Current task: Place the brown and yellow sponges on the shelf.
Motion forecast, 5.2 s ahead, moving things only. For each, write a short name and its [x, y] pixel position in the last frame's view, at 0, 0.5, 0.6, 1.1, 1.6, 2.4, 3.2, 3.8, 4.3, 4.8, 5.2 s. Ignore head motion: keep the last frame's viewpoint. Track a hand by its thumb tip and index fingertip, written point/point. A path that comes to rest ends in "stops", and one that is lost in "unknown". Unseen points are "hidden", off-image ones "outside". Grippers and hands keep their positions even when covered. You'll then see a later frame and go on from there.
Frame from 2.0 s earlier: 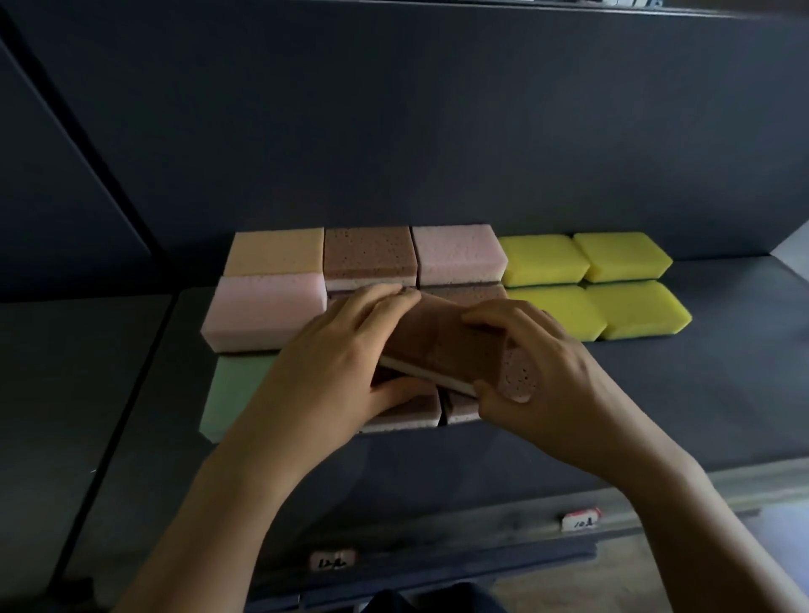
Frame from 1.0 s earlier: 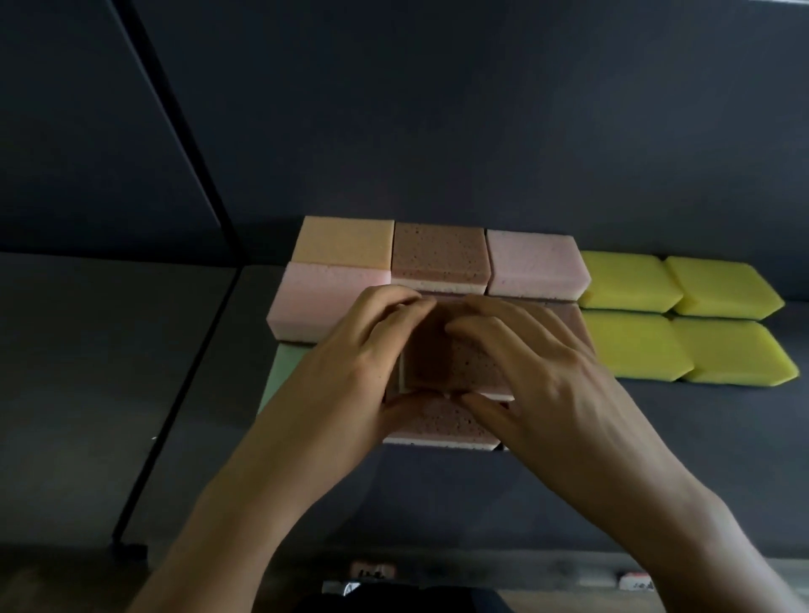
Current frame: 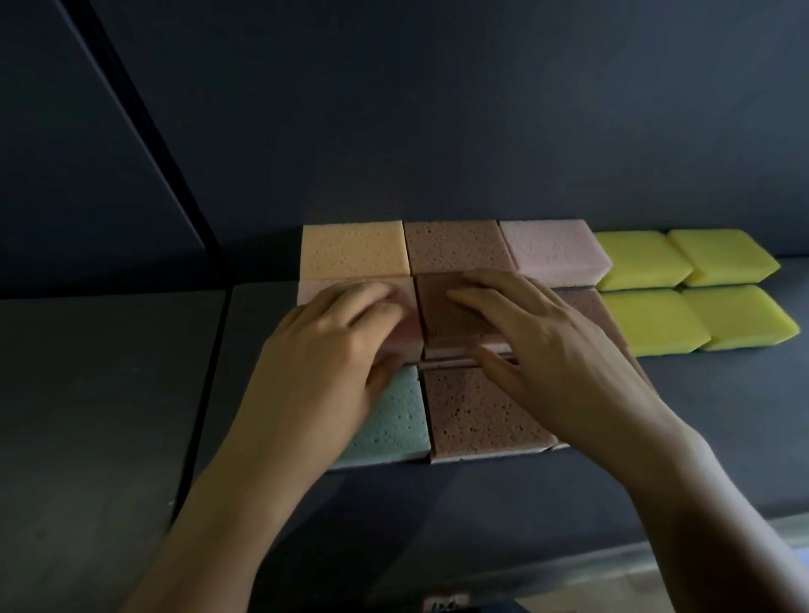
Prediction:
left hand: [385, 365]/[395, 316] [392, 367]/[400, 319] [395, 373]/[399, 319] [513, 433]/[515, 382] [545, 458]/[537, 415] [484, 442]/[531, 408] [411, 391]/[417, 341] [376, 387]/[395, 342] [407, 415]/[416, 364] [470, 441]/[463, 405] [492, 459]/[503, 417]
right hand: [479, 347]/[455, 290] [478, 355]/[455, 294] [478, 355]/[457, 293] [584, 423]/[570, 365] [591, 457]/[580, 392] [580, 438]/[558, 390] [515, 377]/[490, 333] [465, 344]/[437, 309] [481, 396]/[464, 336] [499, 402]/[483, 362] [569, 415]/[556, 374]

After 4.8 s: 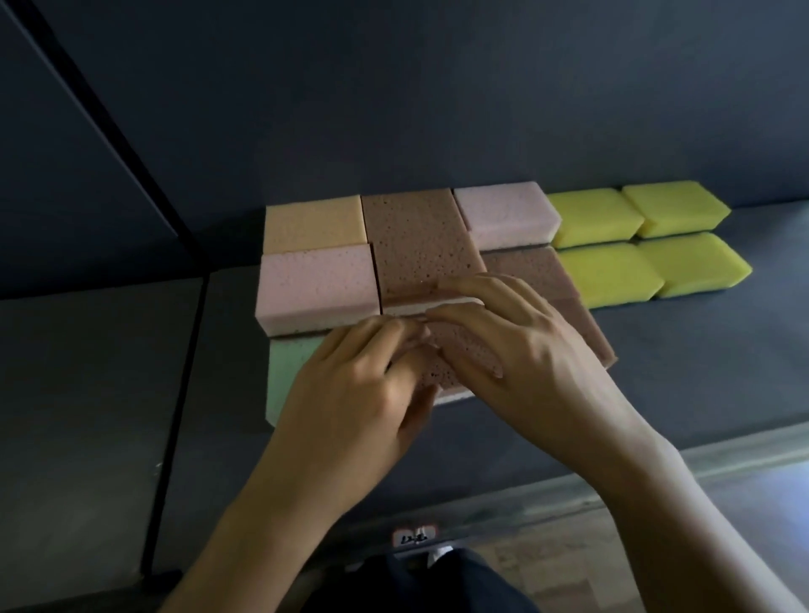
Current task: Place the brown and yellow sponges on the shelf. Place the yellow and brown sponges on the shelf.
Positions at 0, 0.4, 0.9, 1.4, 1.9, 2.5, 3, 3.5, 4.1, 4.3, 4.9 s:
yellow scouring sponge: hidden hidden hidden outside outside outside outside outside [160, 450] [183, 455] [213, 456]
brown sponge with white layer: hidden hidden hidden outside outside outside outside outside [169, 404] [193, 432] [301, 425]
left hand: [425, 386]/[419, 356] [451, 404]/[459, 365] [436, 403]/[463, 360] [323, 476]/[306, 427] outside outside outside outside [111, 542]/[103, 471] [139, 557]/[115, 497] [222, 532]/[185, 445]
right hand: [451, 349]/[434, 313] [520, 358]/[508, 323] [524, 383]/[509, 333] [371, 438]/[343, 395] outside outside outside outside [162, 481]/[137, 427] [180, 525]/[165, 454] [306, 525]/[301, 443]

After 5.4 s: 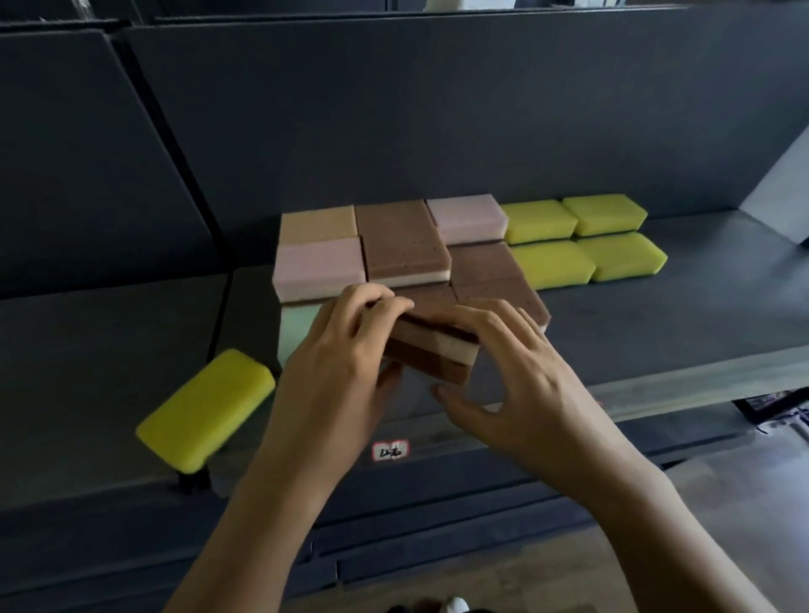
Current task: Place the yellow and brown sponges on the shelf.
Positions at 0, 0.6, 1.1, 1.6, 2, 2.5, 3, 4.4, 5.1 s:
brown sponge with white layer: [427, 346] [484, 310] [463, 286] [489, 264] [493, 250] [501, 244] [495, 250] [477, 247] [477, 247]
left hand: [397, 366]/[408, 306] [462, 358]/[457, 263] [431, 327]/[430, 248] [464, 304]/[456, 208] [471, 281]/[454, 213] [446, 292]/[434, 233] [416, 278]/[430, 248] [338, 319]/[324, 284] [219, 435]/[175, 387]
right hand: [436, 389]/[434, 313] [499, 310]/[503, 263] [479, 277]/[485, 227] [495, 283]/[495, 216] [503, 273]/[489, 212] [512, 261]/[495, 219] [497, 272]/[483, 228] [383, 283]/[364, 250] [209, 399]/[195, 356]

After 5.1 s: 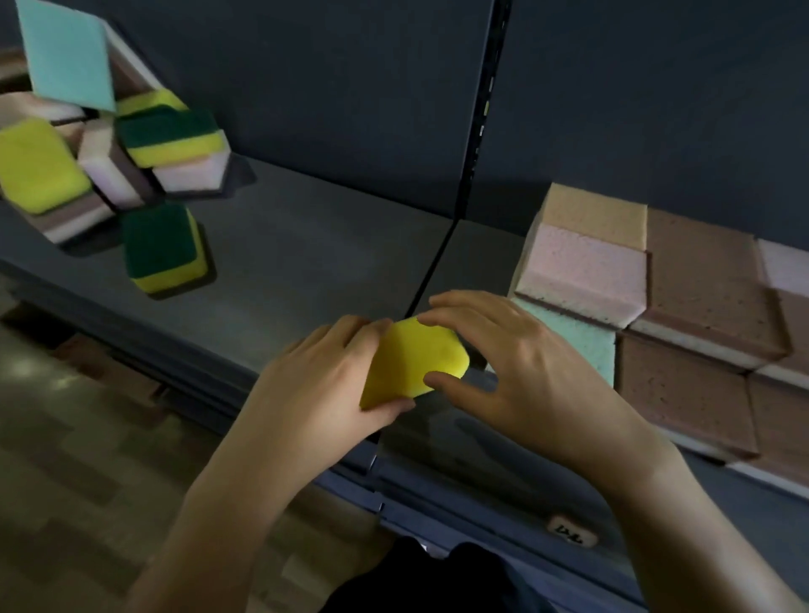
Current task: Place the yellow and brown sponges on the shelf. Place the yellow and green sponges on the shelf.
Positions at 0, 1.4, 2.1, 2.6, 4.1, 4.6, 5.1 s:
yellow scouring sponge: [407, 363] outside outside outside outside outside outside
left hand: [415, 412]/[386, 332] outside outside outside outside outside [662, 482]/[650, 434]
right hand: [426, 376]/[424, 316] outside outside outside outside outside [787, 492]/[765, 415]

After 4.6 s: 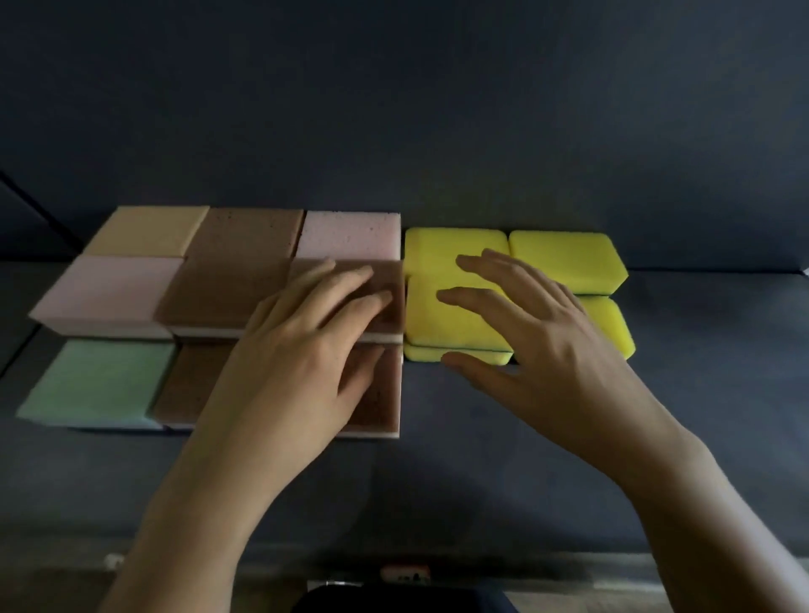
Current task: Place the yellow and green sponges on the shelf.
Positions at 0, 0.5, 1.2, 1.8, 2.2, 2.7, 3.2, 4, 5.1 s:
yellow sponge with green pad: hidden outside outside outside outside outside outside [91, 532] [267, 512]
yellow scouring sponge: hidden outside outside outside outside outside outside [34, 446] [154, 461]
left hand: [368, 365]/[376, 303] [39, 517]/[39, 468] outside outside outside outside outside outside outside/[113, 422]
right hand: [450, 354]/[446, 294] [101, 491]/[81, 422] outside outside outside outside outside [2, 602]/[38, 519] [203, 578]/[251, 493]

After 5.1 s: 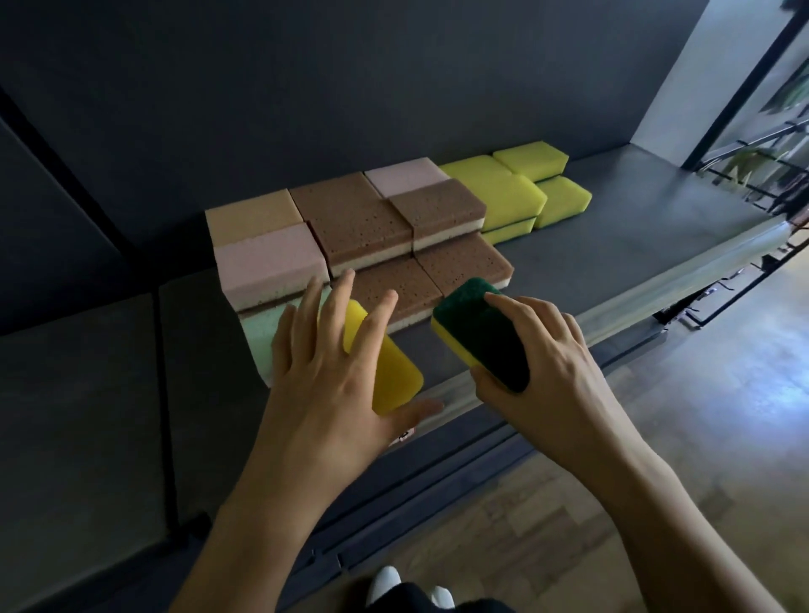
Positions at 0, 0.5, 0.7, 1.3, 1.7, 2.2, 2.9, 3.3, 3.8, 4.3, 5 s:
yellow sponge with green pad: [482, 334] [533, 319] [564, 292] [615, 255] [611, 241] [593, 226] [615, 172] [596, 169] [571, 174] [566, 177] [612, 156]
yellow scouring sponge: [375, 358] [348, 371] stops
left hand: [449, 400]/[392, 291] [501, 332]/[509, 261] [517, 309]/[547, 254] [573, 282]/[585, 240] [583, 282]/[579, 215] [586, 257]/[552, 205] [567, 220]/[552, 171] [531, 221]/[528, 185] [521, 221]/[525, 186] [517, 226]/[520, 190] [542, 229]/[516, 203]
right hand: [477, 375]/[491, 298] [526, 357]/[521, 275] [566, 330]/[555, 254] [629, 265]/[603, 238] [620, 236]/[597, 211] [592, 257]/[575, 210] [618, 197]/[595, 168] [596, 198]/[577, 166] [571, 202]/[552, 171] [563, 201]/[544, 178] [563, 209]/[539, 181]

